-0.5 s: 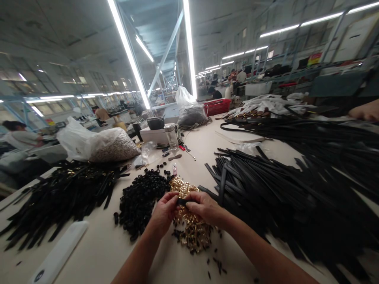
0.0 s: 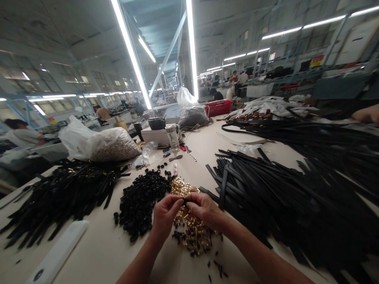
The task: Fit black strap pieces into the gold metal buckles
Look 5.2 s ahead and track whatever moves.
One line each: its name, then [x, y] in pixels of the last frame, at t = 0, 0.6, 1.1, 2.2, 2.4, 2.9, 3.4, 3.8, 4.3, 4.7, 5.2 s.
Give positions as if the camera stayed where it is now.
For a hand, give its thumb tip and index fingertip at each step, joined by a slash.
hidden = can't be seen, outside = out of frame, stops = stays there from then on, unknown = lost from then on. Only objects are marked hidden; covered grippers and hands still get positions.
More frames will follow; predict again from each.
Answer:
short black strap: [185, 201] [184, 204] [200, 183] [191, 198] [190, 200] [187, 203] [186, 204] [188, 202] [191, 188] [198, 187] [191, 199]
gold metal buckle: hidden hidden hidden hidden hidden hidden hidden hidden hidden [172, 214] [176, 197]
small black keeper loop: [184, 200] [182, 203] [201, 183] [192, 198] hidden hidden hidden hidden hidden hidden hidden
left hand: [181, 200]/[182, 200] [181, 199]/[181, 201] [205, 237]/[209, 241] [177, 196]/[177, 194] [182, 200]/[179, 194] [183, 201]/[180, 201] [181, 200]/[179, 196] [165, 197]/[164, 195] [173, 224]/[175, 224] [176, 213]/[174, 218] [178, 198]/[175, 199]
right hand: [186, 206]/[181, 207] [189, 206]/[184, 211] [204, 184]/[205, 187] [197, 197]/[199, 202] [195, 199]/[199, 204] [185, 207]/[186, 200] [184, 207]/[186, 204] [189, 202]/[193, 205] [191, 189]/[191, 189] [196, 187]/[195, 187] [190, 201]/[193, 201]

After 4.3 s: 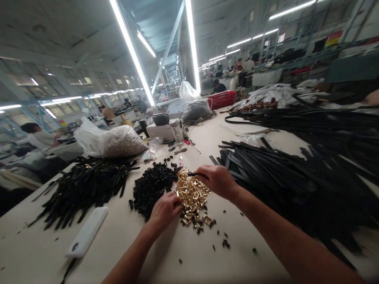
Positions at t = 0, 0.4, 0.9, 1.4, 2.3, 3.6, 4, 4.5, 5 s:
short black strap: [196, 174] [202, 174] [197, 185] [197, 186] [197, 183] [197, 187] [198, 185] [196, 188] [197, 189]
gold metal buckle: hidden [180, 199] [182, 184] [183, 188] [186, 182] [189, 186] [188, 184] [188, 185] [193, 188]
left hand: [181, 206]/[183, 206] [183, 197]/[182, 202] [184, 184]/[182, 186] [181, 181]/[180, 183] [187, 184]/[184, 183] [189, 190]/[189, 186] [187, 186]/[187, 184] [187, 184]/[186, 183] [192, 189]/[191, 189]
right hand: [195, 175]/[196, 176] [200, 174]/[200, 174] [196, 187]/[198, 186] [195, 188]/[197, 188] [196, 185]/[197, 184] [196, 190]/[198, 187] stops

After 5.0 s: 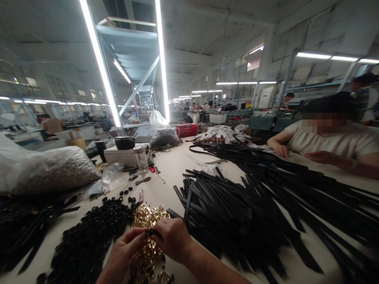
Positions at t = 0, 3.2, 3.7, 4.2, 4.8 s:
short black strap: [154, 233] hidden hidden [152, 235] [148, 220]

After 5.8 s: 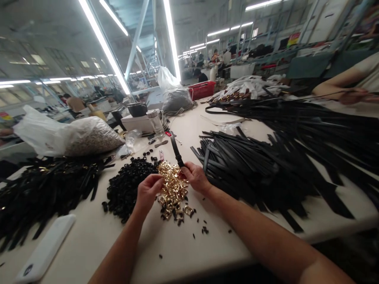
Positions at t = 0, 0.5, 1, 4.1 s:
short black strap: [177, 154] [180, 151] [178, 156] [165, 169]
left hand: [165, 180]/[164, 180] [131, 175]/[104, 164] [148, 187]/[150, 185] [172, 184]/[168, 181]
right hand: [181, 168]/[180, 171] [184, 165]/[184, 169] [184, 166]/[184, 170] [174, 186]/[174, 185]

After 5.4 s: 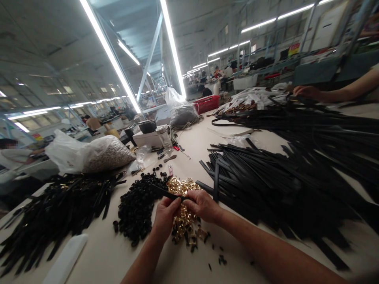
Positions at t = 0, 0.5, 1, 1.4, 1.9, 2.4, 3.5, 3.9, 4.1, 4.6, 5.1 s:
short black strap: [170, 196] [162, 193] [64, 186] hidden hidden hidden hidden hidden hidden hidden hidden
short black strap: [216, 178] [216, 178] [216, 178] [216, 178] [213, 183] [203, 180] [185, 211] [185, 210] [187, 213] [186, 215] [197, 193]
left hand: [180, 199]/[180, 196] [171, 192]/[174, 192] [69, 191]/[70, 191] [145, 195]/[143, 189] [167, 201]/[168, 195] [170, 202]/[170, 196] [181, 208]/[179, 212] unknown

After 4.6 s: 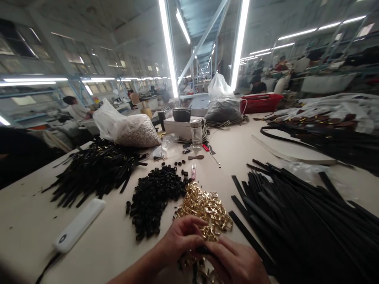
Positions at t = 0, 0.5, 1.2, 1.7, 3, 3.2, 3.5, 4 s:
short black strap: [206, 251] [225, 222] [225, 216] [226, 215] [226, 218] stops
small black keeper loop: hidden hidden hidden hidden [182, 193] [180, 192] [182, 194] [188, 210]
left hand: [205, 239]/[206, 227] [174, 198]/[176, 196] [192, 185]/[196, 182] [176, 192]/[179, 190] [181, 195]/[184, 194] [178, 197]/[183, 195] [179, 198]/[184, 196] [190, 212]/[188, 202]
right hand: [211, 254]/[204, 248] [224, 224]/[223, 228] [226, 219]/[224, 223] [226, 220]/[223, 223] [224, 219]/[221, 221] [224, 219]/[222, 222] stops

